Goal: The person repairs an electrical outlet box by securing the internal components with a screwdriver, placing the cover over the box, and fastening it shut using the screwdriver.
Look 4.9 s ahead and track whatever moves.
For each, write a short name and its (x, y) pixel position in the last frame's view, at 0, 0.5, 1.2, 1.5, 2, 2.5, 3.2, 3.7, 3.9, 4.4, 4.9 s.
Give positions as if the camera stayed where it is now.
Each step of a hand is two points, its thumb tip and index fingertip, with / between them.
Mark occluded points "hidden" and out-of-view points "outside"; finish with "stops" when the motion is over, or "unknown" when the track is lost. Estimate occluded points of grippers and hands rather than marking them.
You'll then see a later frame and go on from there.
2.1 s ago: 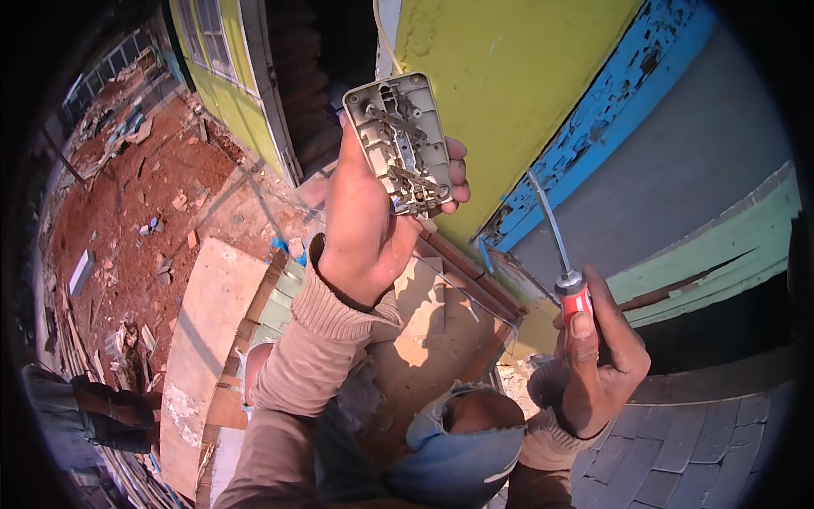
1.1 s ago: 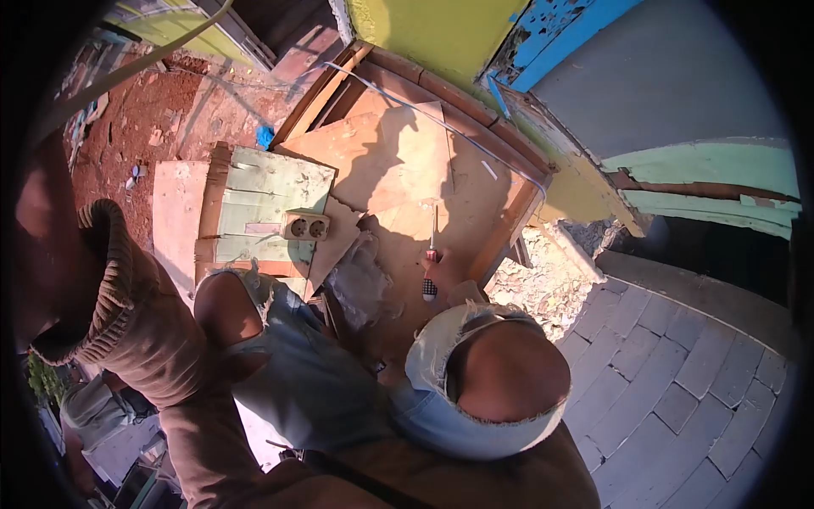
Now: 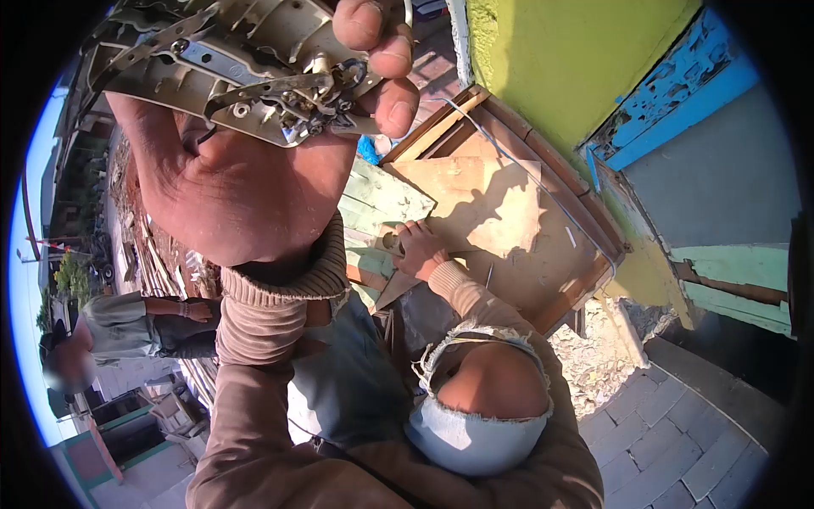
outlet box base with white cord: (242, 66) outside outside outside (542, 1) (670, 91) (558, 54) (517, 14) (463, 18) (520, 208) (508, 299)
cream two-socket outlet cover: (397, 239) (707, 128) hidden hidden hidden hidden hidden hidden (688, 90) (730, 410) (584, 342)
left hand: (102, 133)/outside (181, 4)/outside unknown
right hand: (395, 255)/(400, 227) (623, 135)/(692, 96) unknown

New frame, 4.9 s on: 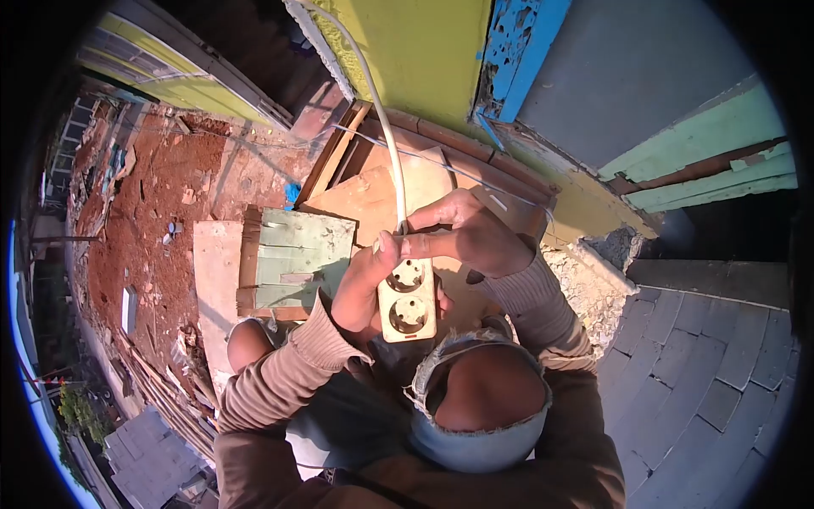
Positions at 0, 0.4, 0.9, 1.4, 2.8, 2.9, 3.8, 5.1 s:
outlet box base with white cord: (406, 282) (382, 270) (320, 282) (319, 288) (331, 283) (329, 282) (319, 285) (326, 283)
cream two-socket outlet cover: (407, 290) (385, 275) (330, 291) (326, 290) (343, 284) (339, 285) (324, 286) (347, 294)
screwdriver with stars-and-stripes handle: (417, 293) (417, 293) (417, 293) (417, 293) hidden hidden (436, 268) (345, 291)
left hand: (384, 239)/(442, 255) (353, 227)/(402, 239) (298, 258)/(335, 239) (293, 268)/(343, 247) (310, 265)/(351, 232) (290, 253)/(351, 237) (265, 249)/(334, 239) (321, 240)/(360, 243)
right hand: (404, 248)/(403, 249) (443, 216)/(425, 214) (503, 244)/(506, 243) (479, 232)/(481, 229) (357, 262)/(371, 237) (392, 227)/(401, 217) (435, 271)/(436, 268) (464, 291)/(401, 263)

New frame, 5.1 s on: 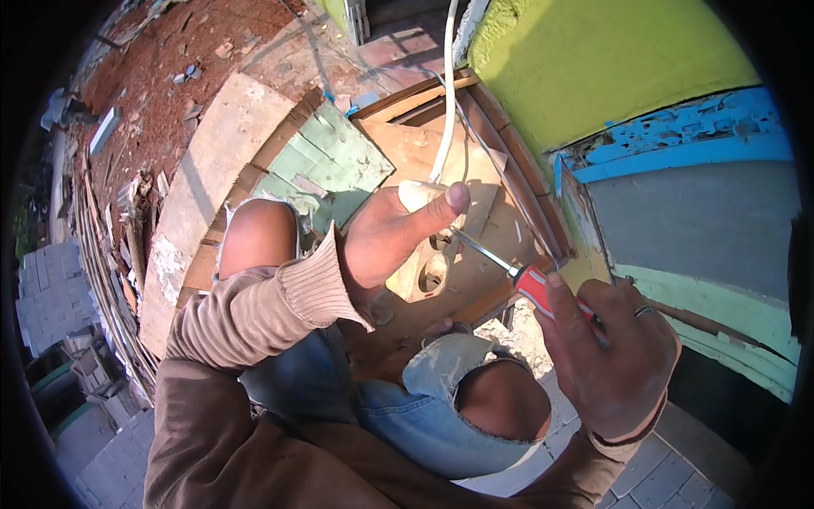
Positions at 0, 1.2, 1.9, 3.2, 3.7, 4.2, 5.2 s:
outlet box base with white cord: (415, 229) (399, 217) (399, 223) (392, 213) (381, 174) (363, 187) (381, 199)
cream two-socket outlet cover: (432, 255) (421, 244) (420, 246) (410, 243) (399, 219) (381, 211) (400, 214)
screwdriver with stars-and-stripes handle: (528, 280) (544, 255) (553, 250) (535, 241) (531, 226) (500, 208) (519, 230)
left hand: (457, 188)/(467, 212) (431, 155)/(457, 197) (435, 164)/(450, 196) (441, 175)/(437, 206) (436, 155)/(411, 209) (400, 131)/(410, 170) (413, 138)/(420, 180)
right hand: (566, 323)/(556, 277) (603, 296)/(671, 225) (596, 295)/(711, 211) (588, 270)/(665, 200) (567, 249)/(626, 186) (570, 236)/(623, 160) (554, 258)/(609, 189)

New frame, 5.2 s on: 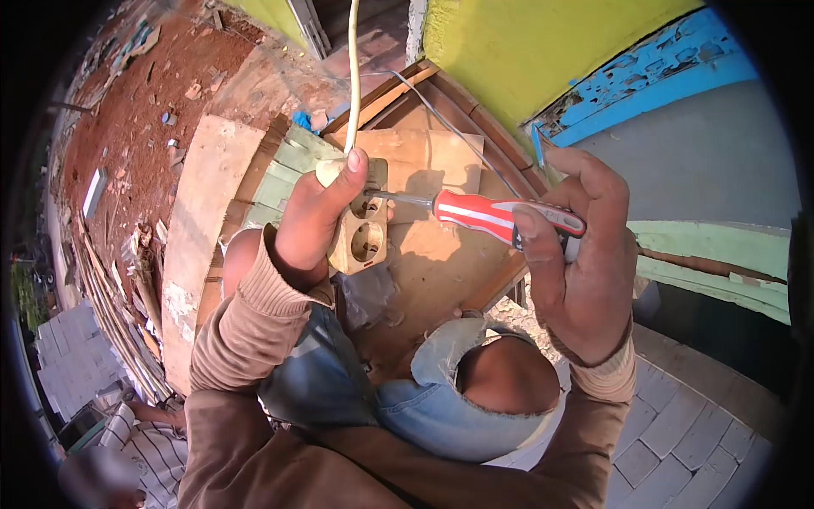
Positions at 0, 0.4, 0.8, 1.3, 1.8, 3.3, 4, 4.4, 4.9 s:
outlet box base with white cord: (343, 210) (343, 212) (347, 212) (350, 211) (354, 209) (356, 216) (358, 212) (345, 201) (338, 194)
screwdriver with stars-and-stripes handle: (471, 211) (480, 215) (496, 218) (507, 219) (492, 214) (481, 226) (481, 232) (467, 222) (457, 229)
left hand: (358, 148)/(378, 183) (349, 149)/(371, 179) (327, 152)/(372, 176) (326, 144)/(373, 173) (345, 150)/(376, 177) (345, 149)/(379, 185) (353, 148)/(377, 179) (361, 149)/(369, 176) (372, 157)/(367, 176)
right hand: (511, 231)/(553, 147) (507, 235)/(559, 150) (510, 254)/(577, 157) (501, 257)/(576, 172) (495, 251)/(558, 143) (511, 267)/(528, 210) (501, 275)/(524, 220) (497, 250)/(512, 213) (484, 251)/(489, 228)

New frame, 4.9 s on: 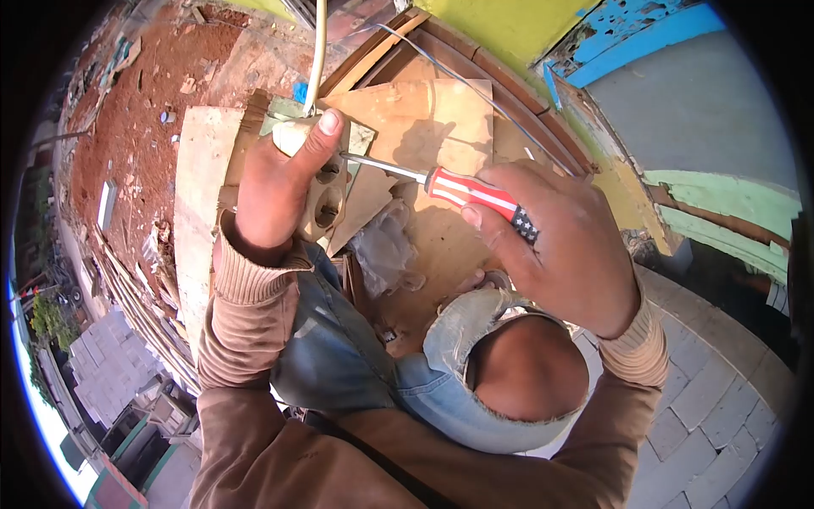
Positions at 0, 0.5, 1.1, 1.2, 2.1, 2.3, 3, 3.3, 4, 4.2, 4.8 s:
outlet box base with white cord: (303, 165) (288, 171) (300, 169) (294, 171) (304, 177) (299, 182) (310, 185) (312, 185) (318, 190) (325, 191) (329, 193)
cream two-socket outlet cover: (326, 188) (302, 172) (303, 172) (297, 173) (310, 179) (304, 183) (314, 188) (317, 185) (324, 190) (331, 191) (334, 194)
screwdriver with stars-and-stripes handle: (448, 187) (516, 184) (511, 191) (518, 188) (352, 282) (355, 278) (549, 240) (462, 272) (459, 289) (448, 283) (477, 269)
left hand: (329, 115)/(339, 137) (291, 121)/(320, 107) (239, 102)/(342, 93) (220, 108)/(334, 91) (206, 144)/(339, 70) (205, 148)/(342, 73) (233, 132)/(337, 91) (244, 133)/(339, 94) (241, 133)/(352, 91) (251, 132)/(356, 92) (248, 131)/(361, 94)
right hand: (485, 213)/(490, 182) (502, 191)/(510, 194) (505, 199)/(513, 200) (504, 190)/(508, 194) (364, 242)/(307, 225) (355, 239)/(305, 229) (434, 250)/(478, 187) (524, 315)/(490, 238) (526, 325)/(497, 297) (520, 321)/(486, 287) (531, 308)/(518, 260)

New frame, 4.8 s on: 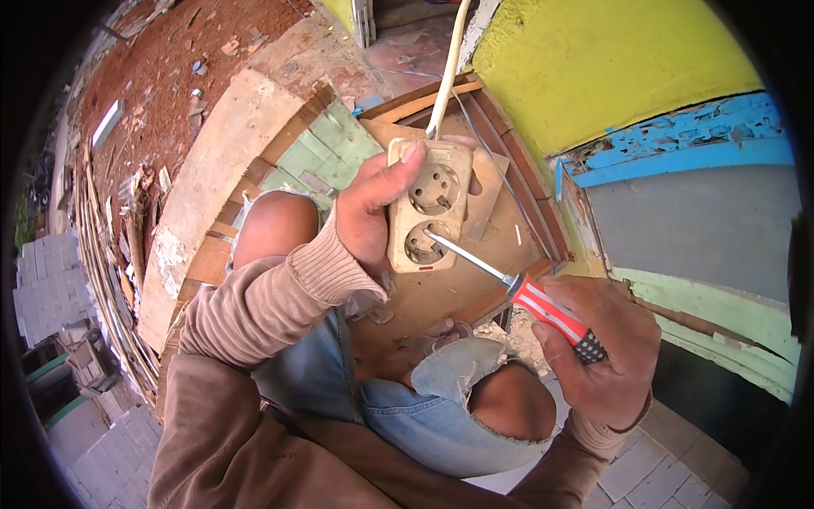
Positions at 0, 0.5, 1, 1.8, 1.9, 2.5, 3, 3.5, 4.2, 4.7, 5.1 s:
cream two-socket outlet cover: (430, 209) (439, 217) (444, 220) (444, 223) (444, 222) (442, 220) (441, 218) (438, 216) (439, 212) (442, 213) (443, 219)
screwdriver with stars-and-stripes handle: (524, 291) (520, 307) (518, 310) (515, 315) (518, 314) (517, 303) (501, 296) (514, 292) (527, 292) (538, 239) (473, 224)
left hand: (411, 131)/(466, 145) (436, 156)/(476, 162) (447, 162)/(479, 163) (449, 173)/(476, 170) (450, 173)/(477, 170) (458, 177)/(467, 166) (460, 176)/(462, 168) (452, 165)/(457, 167) (448, 165)/(450, 171) (442, 153)/(446, 174) (478, 195)/(450, 180)
right hand: (549, 324)/(557, 288) (557, 345)/(553, 316) (561, 353)/(554, 324) (556, 365)/(547, 332) (557, 366)/(551, 330) (551, 351)/(548, 323) (532, 367)/(530, 316) (543, 342)/(544, 307) (544, 318)/(552, 295) (539, 274)/(533, 232) (460, 228)/(449, 218)

